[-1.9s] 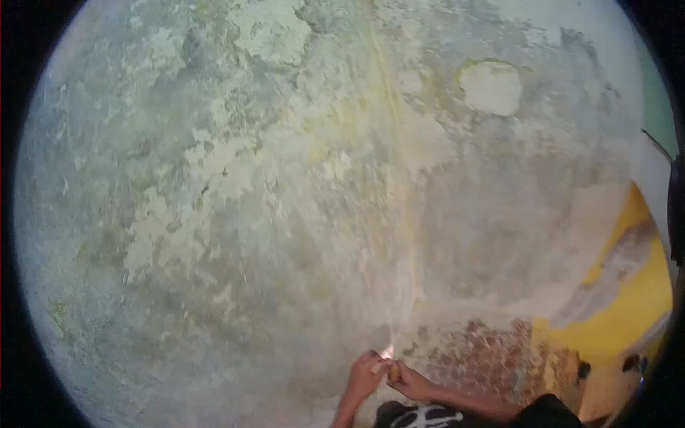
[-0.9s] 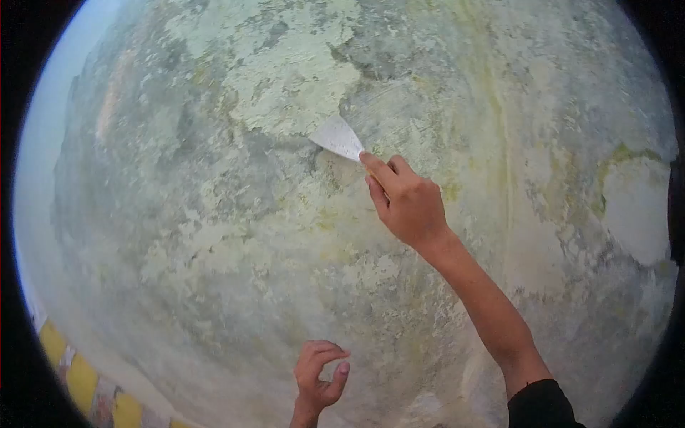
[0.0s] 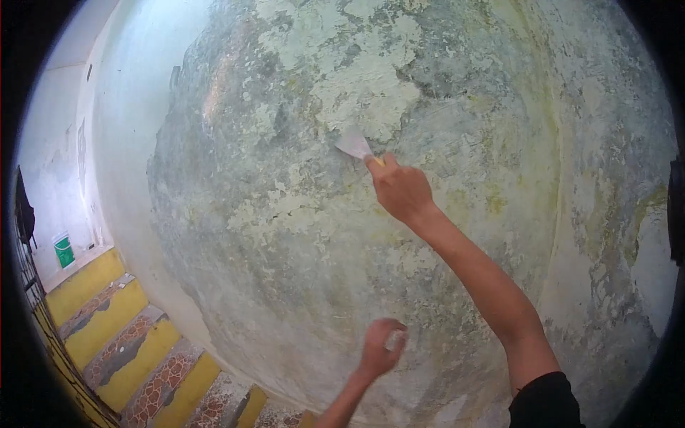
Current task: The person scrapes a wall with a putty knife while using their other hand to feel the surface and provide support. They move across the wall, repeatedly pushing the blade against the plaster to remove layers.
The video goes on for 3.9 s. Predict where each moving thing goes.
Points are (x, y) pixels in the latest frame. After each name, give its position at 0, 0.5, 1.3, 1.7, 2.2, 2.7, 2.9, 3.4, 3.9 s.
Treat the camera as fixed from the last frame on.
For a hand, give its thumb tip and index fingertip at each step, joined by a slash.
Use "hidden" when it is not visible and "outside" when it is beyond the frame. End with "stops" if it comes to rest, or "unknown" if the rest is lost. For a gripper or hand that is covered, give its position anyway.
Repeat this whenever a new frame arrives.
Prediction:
putty knife with yellow handle: (364, 153) (345, 149) (353, 143) (359, 218) (321, 196) (318, 198) (318, 205) (247, 361) (223, 424)
left hand: (403, 336)/(402, 328) (433, 410)/(434, 402) (411, 416)/(414, 412) (405, 402)/(400, 387) (396, 331)/(389, 311) (396, 315)/(388, 284) (407, 365)/(394, 342) outside outside
right hand: (380, 174)/(371, 157) (356, 170)/(352, 156) (359, 167)/(360, 161) (378, 240)/(369, 227) (341, 214)/(332, 202) (336, 210)/(324, 200) (342, 218)/(327, 209) (269, 336)/(270, 338) (212, 422)/(212, 421)

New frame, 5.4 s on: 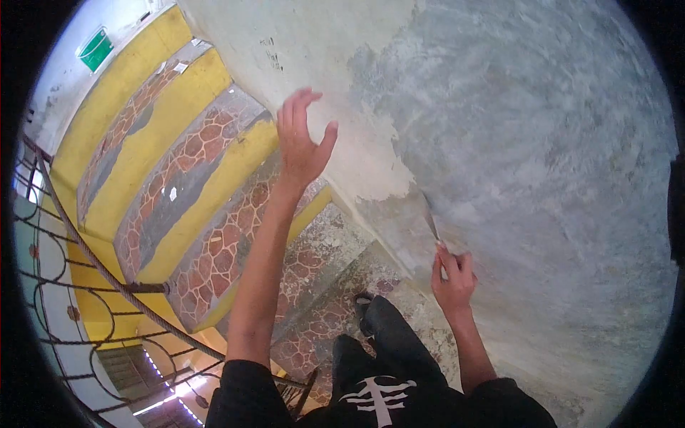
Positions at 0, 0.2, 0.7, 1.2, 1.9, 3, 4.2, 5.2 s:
putty knife with yellow handle: (436, 234) (419, 220) (397, 230) (442, 282) (403, 235) (411, 239) (421, 219) (410, 231)
left hand: (333, 123)/(318, 95) (348, 57)/(325, 9) (358, 75)/(355, 11) (357, 77)/(347, 20) (355, 63)/(350, 21) (357, 57)/(347, 21) (355, 56)/(347, 23) (351, 57)/(345, 20)
right hand: (435, 257)/(437, 245) (430, 244)/(430, 231) (394, 257)/(403, 242) (435, 304)/(449, 295) (397, 248)/(403, 242) (404, 256)/(413, 256) (456, 268)/(447, 262) (437, 264)/(424, 254)

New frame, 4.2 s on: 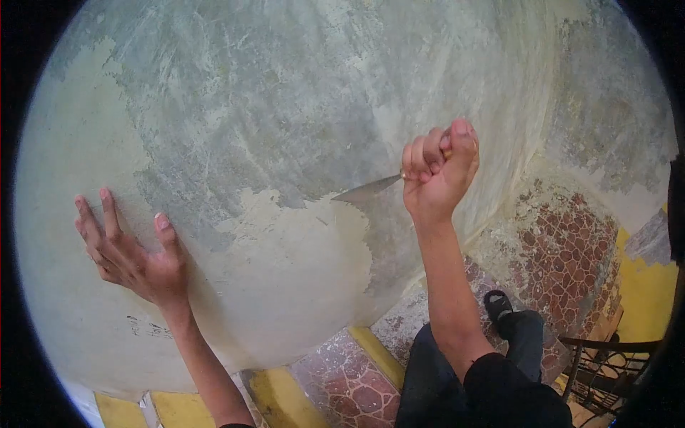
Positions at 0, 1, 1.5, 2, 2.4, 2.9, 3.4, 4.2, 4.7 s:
putty knife with yellow handle: (394, 179) (411, 191) (387, 188) (399, 185) (411, 181) (421, 180) (420, 179) (396, 203) (486, 257)
right hand: (460, 124)/(453, 140) (458, 146)/(445, 171) (443, 142)/(442, 157) (472, 144)/(464, 169) (469, 137)/(460, 156) (476, 140)/(472, 165) (475, 130)/(470, 157) (460, 157)/(452, 163) (524, 263)/(522, 251)

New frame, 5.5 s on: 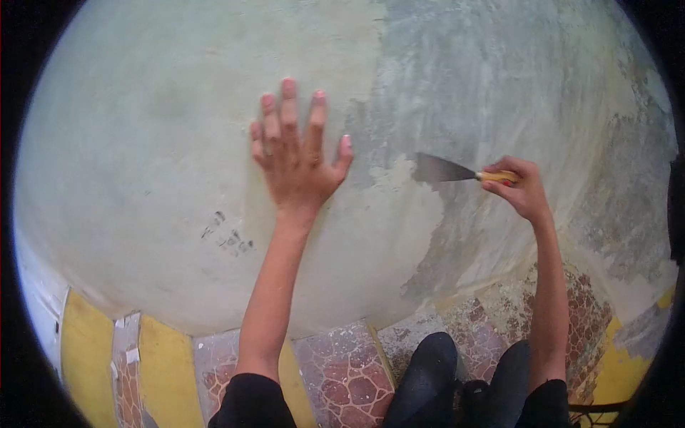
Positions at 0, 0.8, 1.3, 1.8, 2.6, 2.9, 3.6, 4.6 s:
putty knife with yellow handle: (471, 174) (466, 165) (471, 169) (470, 171) (464, 171) (466, 169) (457, 171) (472, 185)
right hand: (481, 183)/(484, 172) (484, 168)/(489, 160) (491, 172)/(495, 166) (487, 177)/(492, 171) (479, 178)/(488, 170) (483, 176)/(488, 169) (473, 176)/(483, 167) (487, 193)/(492, 187)

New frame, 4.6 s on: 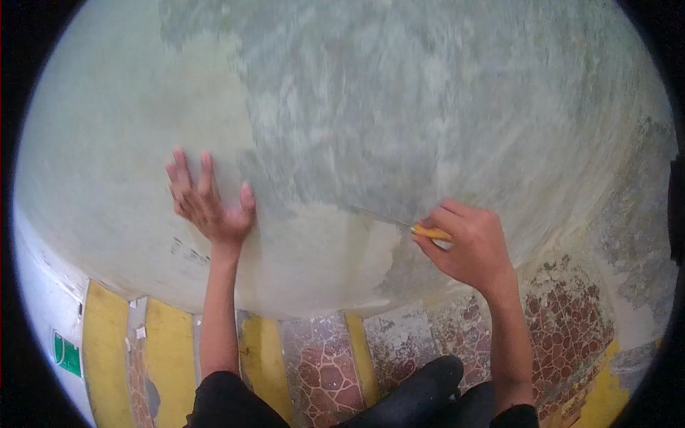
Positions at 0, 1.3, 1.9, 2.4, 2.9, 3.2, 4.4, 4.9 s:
putty knife with yellow handle: (405, 225) (413, 275) (397, 292) (358, 262) (358, 226) (385, 208) (321, 211) (305, 214)
left hand: (247, 182)/(205, 152) (250, 188)/(230, 149) (250, 186)/(232, 146) (246, 182)/(232, 147) (252, 185)/(234, 149) (254, 184)/(226, 147) stops
right hand: (424, 236)/(431, 230) (422, 291)/(439, 279) (420, 316)/(430, 302) (383, 261)/(408, 243) (378, 239)/(403, 216) (413, 218)/(436, 200) (347, 223)/(352, 197) (324, 229)/(329, 208)

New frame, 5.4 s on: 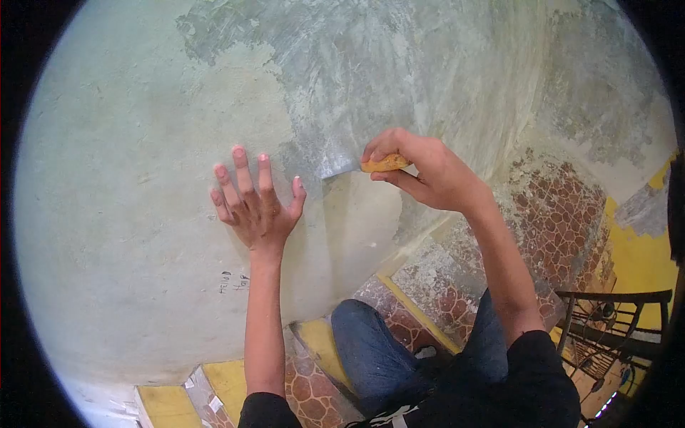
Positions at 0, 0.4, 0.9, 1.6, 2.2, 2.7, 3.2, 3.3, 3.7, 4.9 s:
putty knife with yellow handle: (361, 167) (369, 161) (391, 153) (415, 149) (401, 164) (399, 167) (400, 169) (412, 160) (417, 162) (427, 159)
left hand: (292, 178)/(262, 153) (290, 179)/(262, 153) (292, 179)/(261, 153) (291, 178)/(262, 153) (291, 178)/(263, 153) (290, 179)/(262, 152) (319, 213)/(306, 183) (325, 214)/(316, 187) (328, 209)/(317, 186) (389, 297)/(383, 293)
right hand: (373, 178)/(373, 162) (383, 177)/(381, 159) (403, 158)/(409, 142) (424, 155)/(433, 140) (421, 163)/(430, 145) (417, 168)/(427, 153) (417, 170)/(425, 154) (423, 165)/(432, 151) (436, 162)/(444, 149) (440, 155)/(449, 144)

